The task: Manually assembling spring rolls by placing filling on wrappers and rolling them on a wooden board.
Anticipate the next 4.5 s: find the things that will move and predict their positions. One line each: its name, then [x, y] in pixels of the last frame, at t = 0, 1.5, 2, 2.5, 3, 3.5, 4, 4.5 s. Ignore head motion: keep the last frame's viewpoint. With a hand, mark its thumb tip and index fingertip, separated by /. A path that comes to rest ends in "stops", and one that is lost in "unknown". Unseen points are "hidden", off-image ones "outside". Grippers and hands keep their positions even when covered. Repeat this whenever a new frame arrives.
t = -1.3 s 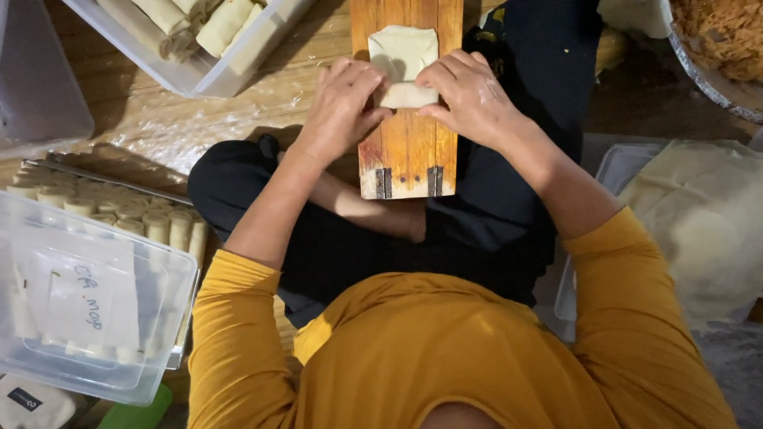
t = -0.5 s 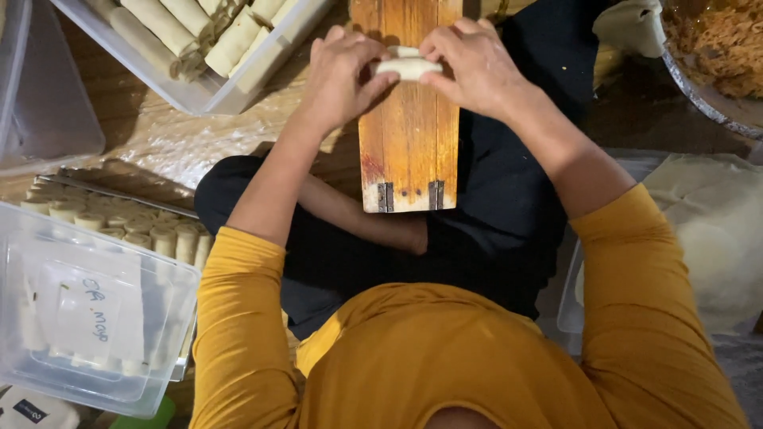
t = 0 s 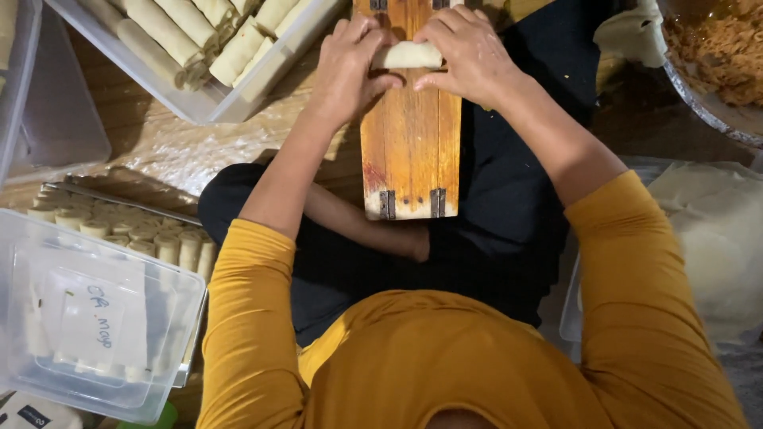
pale spring roll: [408, 55] [402, 127] [368, 126] [303, 73] [243, 12] outside outside outside
left hand: [404, 89]/[395, 43] [386, 125]/[376, 111] [365, 128]/[358, 126] [286, 67]/[286, 76] outside outside outside [388, 80]/[386, 52]
right hand: [421, 86]/[422, 38] [409, 136]/[404, 124] [394, 167]/[398, 152] [412, 139]/[408, 118] [426, 111]/[428, 89] [457, 87]/[459, 89] [456, 84]/[451, 32] outside

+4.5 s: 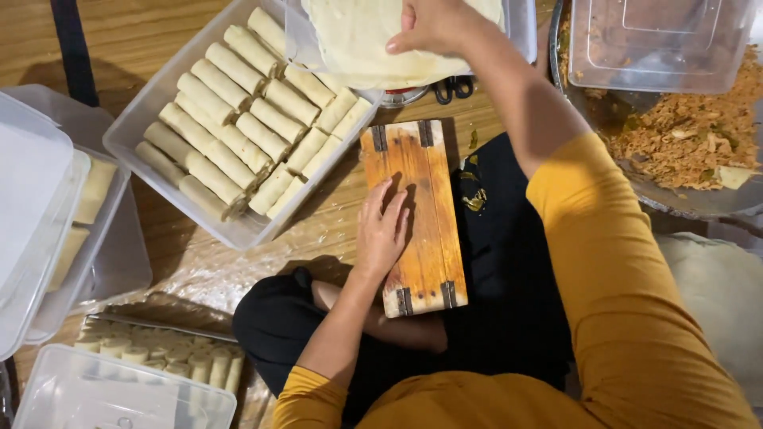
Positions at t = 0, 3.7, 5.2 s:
round wrapper with torn edge: [381, 36] [590, 114] [470, 317]
left hand: [406, 211]/[403, 192] [497, 231]/[497, 207] [400, 268]/[409, 262]
right hand: [391, 48]/[411, 40] [601, 62]/[596, 64] [481, 264]/[474, 254]

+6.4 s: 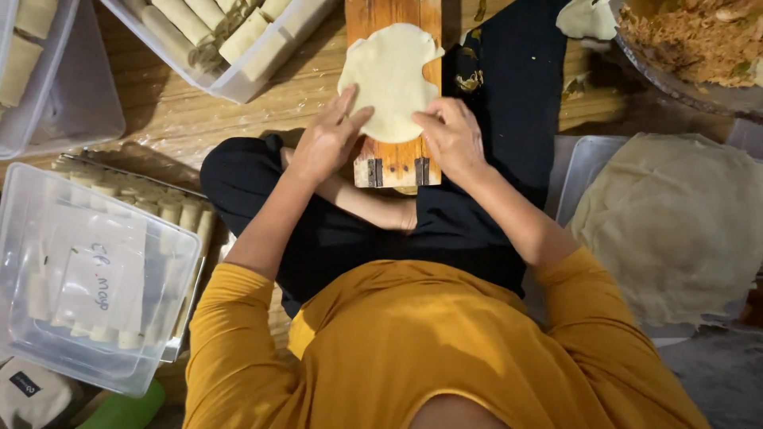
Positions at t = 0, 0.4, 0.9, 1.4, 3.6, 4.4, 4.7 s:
round wrapper with torn edge: [389, 82] [403, 86] [407, 94] [407, 94] [407, 78] stops
left hand: [359, 127]/[368, 108] [370, 84]/[387, 64] [414, 28]/[414, 22] [415, 20]/[416, 20] [355, 96]/[359, 100] [351, 102]/[357, 107] [351, 105]/[356, 108]
right hand: [426, 125]/[414, 117] [455, 73]/[454, 50] [451, 69]/[457, 65] [452, 78]/[462, 63] unknown

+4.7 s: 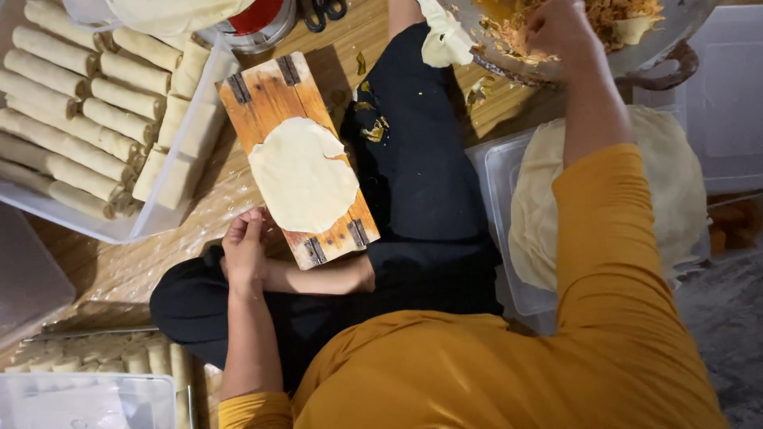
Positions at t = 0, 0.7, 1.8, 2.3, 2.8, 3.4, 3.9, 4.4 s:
portion of shredded orange filling: [533, 33] [496, 31] [280, 202] [283, 198] [289, 197] [286, 192] [283, 193] [284, 199]
small green leaf piece: hidden hidden [286, 218] [307, 186] [328, 156] hidden hidden hidden
left hand: [254, 214]/[261, 214] [250, 220]/[252, 216] [273, 216]/[268, 204] [270, 219]/[265, 219] [281, 200]/[276, 186] [278, 207]/[274, 200] [271, 204]/[268, 199] [271, 197]/[272, 189]
right hand: [537, 42]/[535, 35] [476, 26]/[467, 27] [297, 199]/[288, 199] [308, 205]/[308, 210] [342, 156]/[344, 155] [313, 190]/[306, 184] [367, 137]/[367, 136] [326, 158]/[319, 155]

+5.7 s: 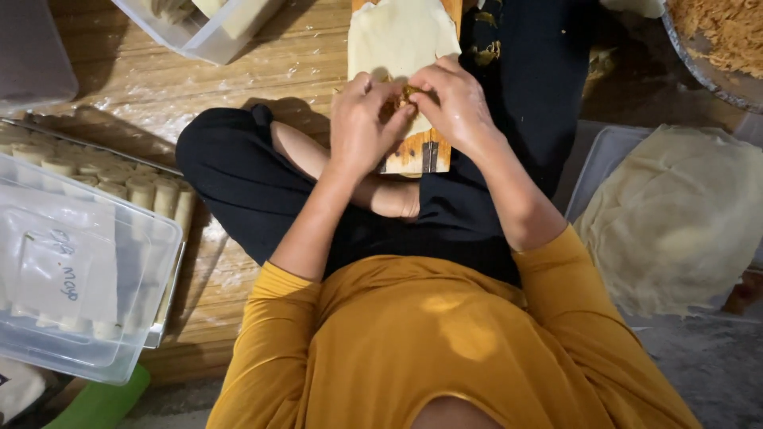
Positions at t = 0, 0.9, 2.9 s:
left hand: [407, 108]/[398, 87] [387, 117]/[392, 94] [379, 96]/[370, 90]
right hand: [419, 97]/[417, 86] [416, 111]/[413, 110] [686, 3]/[692, 1]

